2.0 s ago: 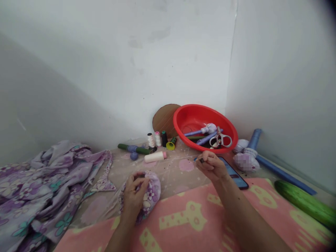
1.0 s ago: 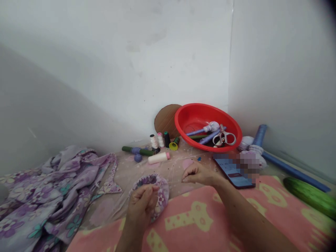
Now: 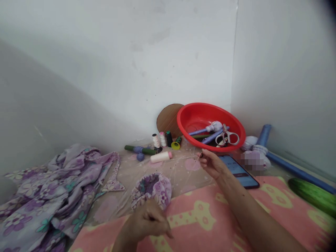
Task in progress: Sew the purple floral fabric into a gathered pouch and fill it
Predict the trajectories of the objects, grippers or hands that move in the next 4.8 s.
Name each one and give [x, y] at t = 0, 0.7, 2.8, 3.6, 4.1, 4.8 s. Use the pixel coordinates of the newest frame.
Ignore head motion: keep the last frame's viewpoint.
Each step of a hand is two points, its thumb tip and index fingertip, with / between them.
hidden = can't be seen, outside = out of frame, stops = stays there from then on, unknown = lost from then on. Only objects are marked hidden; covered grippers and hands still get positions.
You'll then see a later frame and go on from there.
sewing needle with white thread: [198, 157] [189, 158] hidden hidden hidden hidden
left hand: [167, 227]/[165, 233] [150, 186]/[150, 195] [161, 198]/[157, 190] [156, 189]/[152, 189] [164, 189]/[160, 194] [164, 188]/[160, 195]
right hand: [203, 151]/[203, 153] [190, 159]/[193, 163] [168, 186]/[170, 188] [169, 189]/[172, 190] [165, 194]/[169, 194] [170, 199]/[171, 198]

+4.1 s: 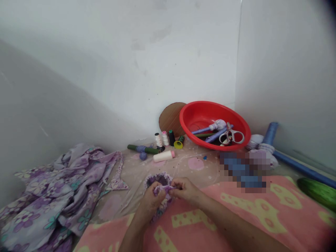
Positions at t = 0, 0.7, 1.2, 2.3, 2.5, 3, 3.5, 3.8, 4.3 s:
left hand: [167, 188]/[163, 193] [168, 188]/[164, 195] [162, 185]/[161, 187] [162, 184]/[162, 184] [162, 184]/[161, 184] [161, 184]/[160, 185] [164, 187]/[163, 189] [167, 189]/[167, 189] [169, 190]/[166, 193]
right hand: [169, 193]/[173, 193] [174, 198]/[175, 198] [173, 188]/[173, 191] [171, 188]/[167, 190] [171, 187]/[166, 188] [172, 188]/[166, 187] [173, 188]/[167, 190] [174, 189]/[167, 178] [176, 195]/[174, 196]

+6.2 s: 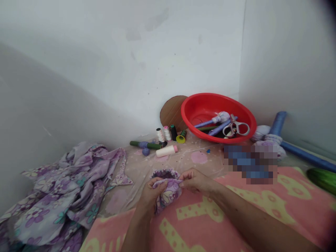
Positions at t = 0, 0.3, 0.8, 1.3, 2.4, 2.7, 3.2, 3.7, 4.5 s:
left hand: [168, 182]/[165, 184] [169, 183]/[167, 186] [174, 186]/[171, 188] [171, 185]/[168, 187] [173, 188]/[169, 187] [170, 188]/[168, 188] [169, 187]/[167, 189] [168, 186]/[165, 188] [170, 183]/[168, 189]
right hand: [180, 185]/[180, 187] [180, 186]/[180, 188] [180, 188]/[177, 187] [183, 189]/[179, 188] [179, 193]/[179, 191] [181, 192]/[180, 189] [183, 190]/[180, 189] [182, 188]/[180, 187] [177, 188]/[177, 187]

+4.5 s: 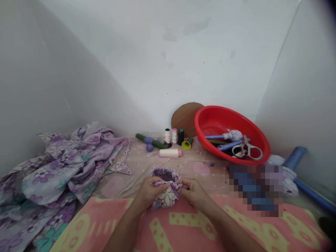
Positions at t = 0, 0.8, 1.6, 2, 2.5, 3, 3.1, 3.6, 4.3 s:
right hand: [176, 191]/[176, 190] [182, 196]/[178, 194] [180, 197]/[177, 193] [181, 195]/[179, 193] [180, 195]/[177, 193] [181, 198]/[177, 196] [182, 197]/[178, 196] [183, 199]/[177, 195] [181, 198]/[177, 194]

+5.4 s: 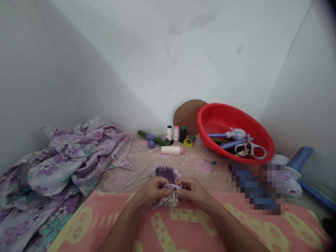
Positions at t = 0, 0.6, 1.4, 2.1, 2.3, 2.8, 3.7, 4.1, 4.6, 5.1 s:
sewing needle with white thread: [176, 186] [175, 181] [178, 181] [248, 154] [265, 150] [275, 153] [177, 185] [179, 183] [181, 180] [183, 177]
left hand: [173, 192]/[167, 194] [175, 187]/[171, 189] [173, 180]/[167, 183] [166, 180]/[161, 182] [166, 181]/[161, 184] [168, 182]/[165, 184] [171, 185]/[169, 187] [167, 177]/[168, 183] [168, 185]/[165, 187] [171, 184]/[167, 182]
right hand: [178, 193]/[177, 190] [176, 185]/[174, 181] [183, 182]/[180, 188] [253, 155]/[253, 150] [268, 157]/[269, 149] [275, 158]/[278, 148] [178, 192]/[175, 190] [180, 187]/[181, 190] stops

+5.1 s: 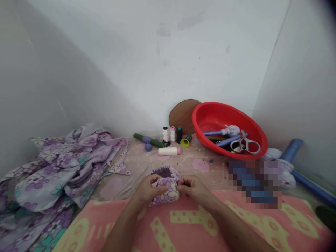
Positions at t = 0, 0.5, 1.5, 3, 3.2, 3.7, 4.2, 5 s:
sewing needle with white thread: [181, 179] [183, 175] [174, 184] [177, 186] stops
left hand: [169, 187]/[165, 185] [168, 185]/[164, 187] [166, 186]/[162, 188] [171, 191]/[168, 195] [170, 190]/[167, 194] [170, 190]/[167, 193] [172, 191]/[169, 193] [168, 188]/[163, 192]
right hand: [178, 188]/[181, 191] [185, 176]/[184, 178] [179, 187]/[172, 186] [179, 191]/[176, 195] [180, 194]/[177, 198] [182, 196]/[176, 197] [179, 195]/[178, 197] [180, 192]/[179, 196]

